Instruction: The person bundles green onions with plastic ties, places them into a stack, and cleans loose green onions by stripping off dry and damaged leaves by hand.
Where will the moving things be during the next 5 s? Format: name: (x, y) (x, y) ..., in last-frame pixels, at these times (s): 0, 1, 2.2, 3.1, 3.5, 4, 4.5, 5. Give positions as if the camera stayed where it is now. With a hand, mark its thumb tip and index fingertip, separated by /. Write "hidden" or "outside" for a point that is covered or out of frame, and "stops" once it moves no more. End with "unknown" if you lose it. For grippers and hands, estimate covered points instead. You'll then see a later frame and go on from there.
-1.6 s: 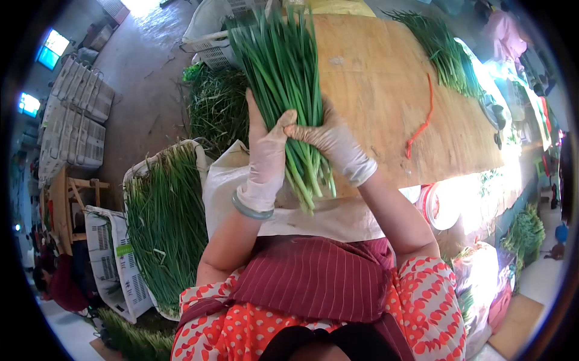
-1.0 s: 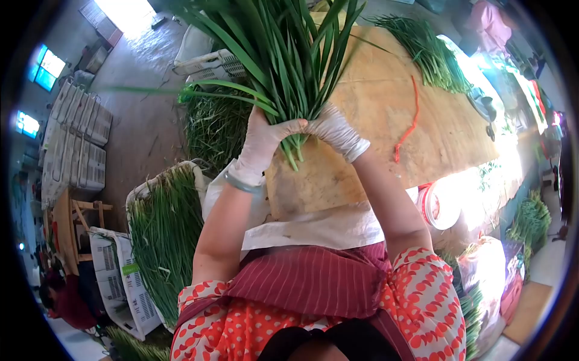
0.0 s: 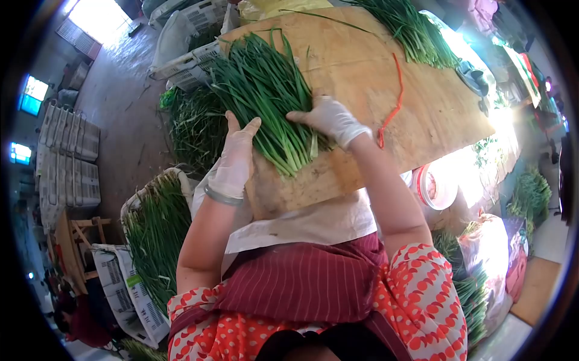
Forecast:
small bunch of green onions: (269, 104) (243, 87) stops
large bunch of green onions: (409, 29) (409, 29) (408, 29) (376, 48) (388, 29) (387, 29) (379, 39) (425, 68)
red plastic tie: (399, 104) (418, 133) stops
left hand: (259, 118)/(233, 115) (260, 122)/(252, 109) (413, 25)/(407, 32) (376, 45)/(379, 56) (401, 36)/(391, 22) (398, 53)/(393, 38) (377, 28)/(392, 33) (437, 60)/(442, 69)
right hand: (292, 117)/(315, 97) (421, 131)/(421, 115) (417, 36)/(421, 40) (388, 38)/(380, 53) (407, 36)/(402, 18) (397, 53)/(392, 41) (396, 29)/(385, 40) (448, 71)/(436, 76)

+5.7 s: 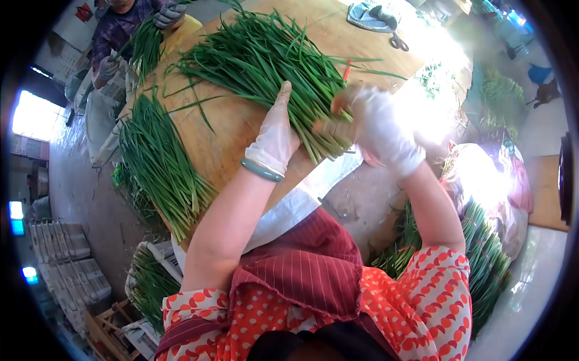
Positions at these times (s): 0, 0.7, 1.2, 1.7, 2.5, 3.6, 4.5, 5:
large bunch of green onions: (276, 77) (283, 79) (277, 77) (276, 63) (264, 64) (275, 78) stops
red plastic tie: (346, 72) (346, 72) (346, 72) (346, 72) (250, 116) (265, 98) (261, 99) (259, 100)
left hand: (286, 82)/(306, 85) (285, 88)/(303, 92) (300, 95)/(307, 95) (319, 133)/(320, 113) (313, 119)/(297, 109) (269, 98)/(268, 100) stops
right hand: (325, 123)/(343, 106) outside (334, 108)/(337, 102) (259, 123)/(249, 122) (256, 117)/(252, 115) (359, 72)/(357, 70) (321, 44)/(326, 42) (321, 48)/(330, 29)

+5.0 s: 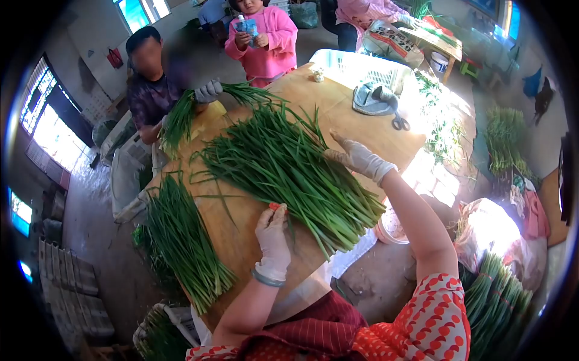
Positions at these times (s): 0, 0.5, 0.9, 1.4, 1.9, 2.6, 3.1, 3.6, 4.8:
large bunch of green onions: (289, 176) (289, 176) (289, 176) (289, 176) (289, 176) (289, 176) (289, 176) (283, 189) (260, 194)
red plastic tie: (274, 207) (274, 207) (273, 207) (275, 208) (275, 207) (276, 207) (273, 210) (247, 208) (229, 226)
left hand: (282, 208)/(283, 208) (280, 207)/(281, 207) (282, 208)/(282, 209) (282, 209)/(283, 210) (281, 208)/(282, 210) (281, 209)/(281, 209) (279, 208)/(279, 208) (254, 210)/(257, 208) (235, 225)/(232, 231)
right hand: (327, 153)/(334, 129) (361, 174)/(366, 173) (356, 165)/(359, 162) (354, 160)/(355, 162) (348, 164)/(346, 164) (350, 168)/(352, 167) (346, 161)/(346, 166) (319, 181)/(319, 182) (257, 241)/(246, 237)

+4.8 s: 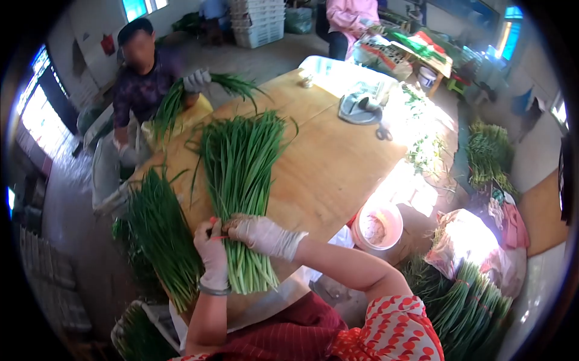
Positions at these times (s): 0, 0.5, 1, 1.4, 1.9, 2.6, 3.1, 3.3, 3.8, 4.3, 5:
large bunch of green onions: (242, 194) (239, 190) (238, 201) (237, 197) (238, 198) (237, 202) (237, 203) (239, 202) (266, 205) (237, 192) (236, 202)
red plastic tie: (215, 223) (207, 228) (213, 223) (214, 225) (215, 225) (217, 221) (221, 223) (237, 221) (273, 212) (257, 204) (278, 189)
left hand: (218, 223)/(215, 228) (212, 227)/(215, 225) (214, 228)/(215, 230) (214, 229)/(214, 228) (214, 231)/(215, 229) (219, 232)/(219, 227) (221, 228)/(224, 229) (235, 230)/(237, 235) (239, 223)/(237, 212) (260, 226)/(267, 210) (288, 200)/(274, 178)
right hand: (240, 239)/(231, 235) (232, 239)/(225, 236) (226, 232)/(225, 229) (229, 231)/(228, 230) (229, 232)/(229, 229) (225, 232)/(225, 229) (231, 240)/(235, 229) (239, 231)/(246, 222) (293, 218)/(290, 222) (268, 187)/(269, 187) (269, 163)/(270, 163)

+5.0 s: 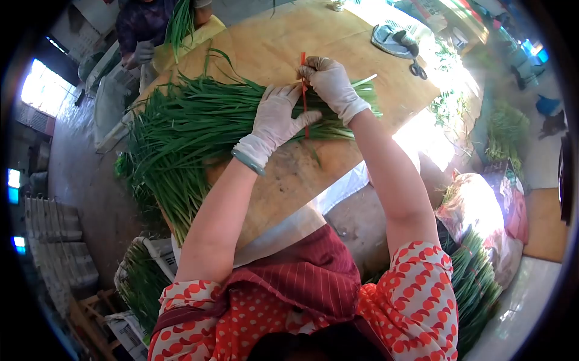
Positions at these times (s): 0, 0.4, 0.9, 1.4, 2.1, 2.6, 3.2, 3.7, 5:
large bunch of green onions: (253, 113) (255, 114) (256, 115) (255, 115) (244, 119) (307, 66) (283, 77) (246, 119) (267, 108)
red plastic tie: (305, 101) (306, 109) (305, 111) (305, 111) (306, 119) (334, 132) (294, 131) (305, 96) (311, 103)
left hand: (318, 112)/(303, 87) (304, 90)/(299, 92) (306, 91)/(302, 88) (307, 93)/(303, 89) (283, 145)/(294, 144) (299, 92)/(293, 59) (244, 23)/(259, 19) (149, 113)/(157, 103) (209, 123)/(204, 129)
right hand: (299, 68)/(299, 69) (303, 71)/(302, 69) (342, 89)/(340, 82) (439, 90)/(439, 89) (284, 113)/(287, 107) (325, 107)/(329, 53) (263, 26)/(268, 9) (237, 118)/(229, 96) (365, 78)/(365, 72)

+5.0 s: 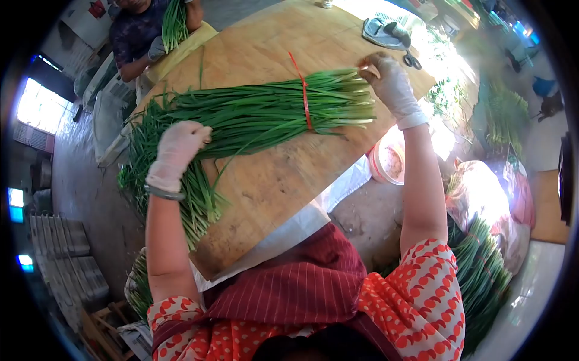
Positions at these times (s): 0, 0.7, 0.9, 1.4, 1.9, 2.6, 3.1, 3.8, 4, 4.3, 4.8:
large bunch of green onions: (262, 110) (259, 134) (256, 134) (247, 134) (240, 115) (252, 113) (248, 135) (256, 142) (258, 141) (290, 134) (414, 137)
red plastic tie: (306, 101) (308, 126) (308, 127) (309, 132) (299, 97) (312, 108) (323, 106) (337, 126) (330, 122) (321, 117) (435, 135)
left hand: (206, 129)/(201, 136) (302, 136)/(305, 98) (304, 141)/(302, 105) (300, 158)/(299, 112) (296, 122)/(285, 82) (303, 116)/(311, 73) (312, 119)/(302, 92) (318, 127)/(323, 95) (327, 132)/(324, 97) (323, 144)/(320, 100) (423, 167)/(449, 121)
right hand: (357, 72)/(357, 66) (326, 125)/(320, 97) (327, 139)/(325, 97) (328, 154)/(319, 105) (298, 99)/(295, 98) (319, 118)/(312, 129) (329, 91)/(326, 110) (337, 134)/(332, 143) (340, 123)/(329, 123) (318, 170)/(322, 154) (399, 144)/(402, 127)

